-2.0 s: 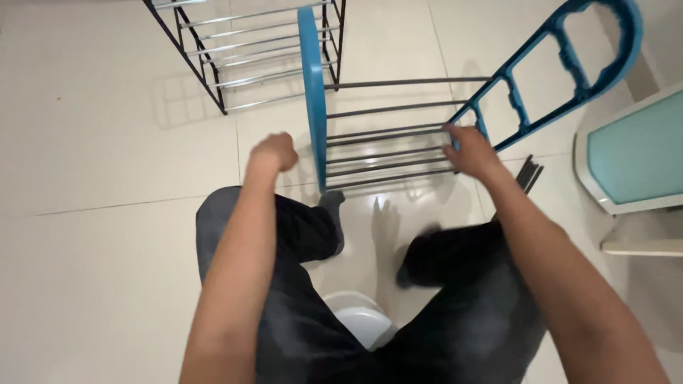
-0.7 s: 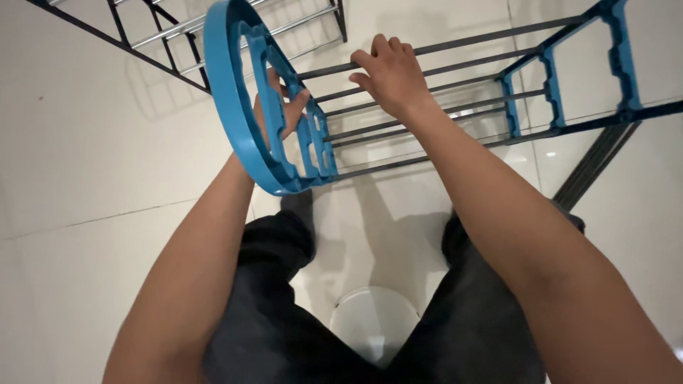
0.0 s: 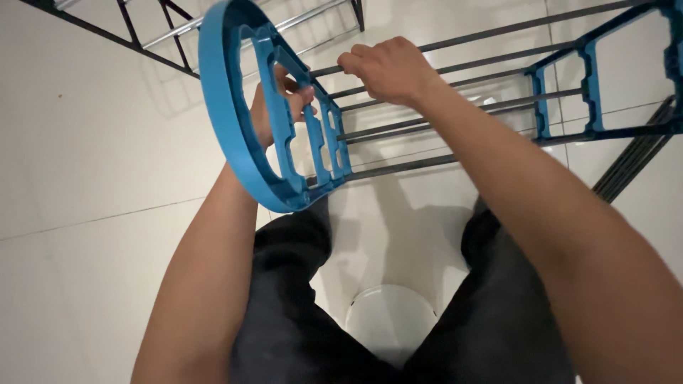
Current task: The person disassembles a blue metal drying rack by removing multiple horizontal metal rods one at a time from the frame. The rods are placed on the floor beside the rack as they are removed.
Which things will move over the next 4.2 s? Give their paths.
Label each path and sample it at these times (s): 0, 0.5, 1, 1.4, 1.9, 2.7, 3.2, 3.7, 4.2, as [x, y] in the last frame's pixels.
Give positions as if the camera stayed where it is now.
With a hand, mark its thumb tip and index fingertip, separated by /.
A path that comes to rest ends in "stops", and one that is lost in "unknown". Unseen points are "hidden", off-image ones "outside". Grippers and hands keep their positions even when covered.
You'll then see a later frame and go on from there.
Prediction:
blue rack with dark rods: [448, 107] [439, 116] [443, 107] [437, 111] [440, 113] [446, 118] [433, 119] [397, 98] [404, 90]
dark metal rod: [464, 39] [459, 45] [449, 32] [452, 45] [427, 51] [435, 50] [419, 36] [422, 9] [465, 53]
left hand: [310, 88]/[301, 73] [306, 87]/[299, 74] [306, 83]/[298, 70] [309, 87]/[299, 84] [313, 93]/[311, 99] [315, 99]/[313, 99] [301, 82]/[293, 77] [264, 73]/[256, 63] [101, 60]/[83, 46]
right hand: [357, 70]/[350, 66] [354, 68]/[350, 67] [361, 63]/[347, 60] [348, 77]/[348, 66] [318, 97]/[310, 86] [317, 102]/[322, 91] [340, 82]/[340, 73] [397, 68]/[388, 69] [568, 32]/[525, 40]

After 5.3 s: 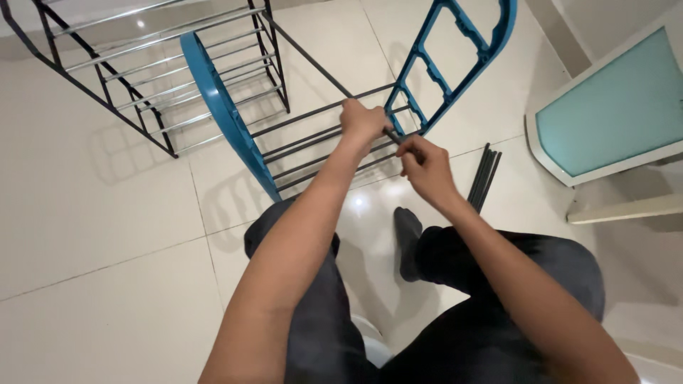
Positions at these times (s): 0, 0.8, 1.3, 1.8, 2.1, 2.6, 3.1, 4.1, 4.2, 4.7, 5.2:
dark metal rod: [333, 81] [460, 73] [478, 110] [479, 142] [470, 156] [463, 171] [457, 183] hidden hidden hidden hidden
bundle of dark metal rods: [482, 183] [482, 183] [482, 183] [482, 183] [482, 183] [482, 183] [482, 183] [462, 182] stops
left hand: [380, 110]/[366, 109] [455, 108]/[455, 98] [474, 117]/[483, 110] [471, 151]/[475, 149] [454, 187]/[455, 179] [444, 221]/[441, 215] [438, 227]/[435, 217] [434, 235]/[441, 206] [434, 228]/[442, 204] stops
right hand: [409, 155]/[401, 154] [437, 174]/[435, 162] [449, 187]/[446, 177] [451, 203]/[455, 197] [445, 218]/[450, 214] [439, 232]/[443, 229] [446, 225]/[449, 227] [449, 224]/[457, 212] [449, 227]/[456, 215] [442, 239]/[457, 212] [444, 232]/[458, 214]

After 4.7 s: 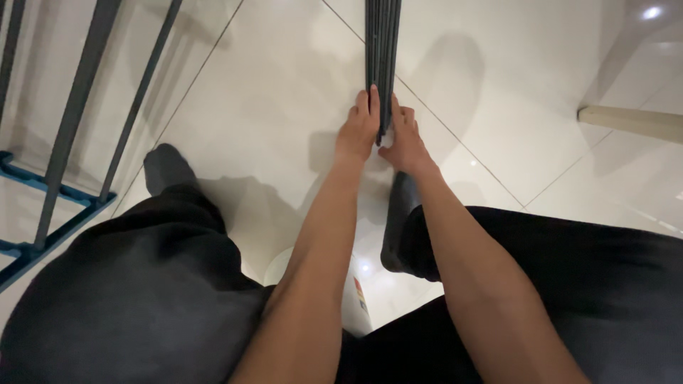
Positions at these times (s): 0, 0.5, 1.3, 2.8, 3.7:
blue rack with dark rods: [69, 123] [69, 123] [69, 123] outside outside
bundle of dark metal rods: [382, 51] [384, 45] [392, 21] [328, 93] [328, 93]
left hand: [364, 124]/[371, 87] [363, 133]/[372, 94] [361, 134]/[362, 94] outside unknown
right hand: [383, 148]/[396, 95] [384, 136]/[400, 97] [391, 111]/[409, 75] [68, 199]/outside outside

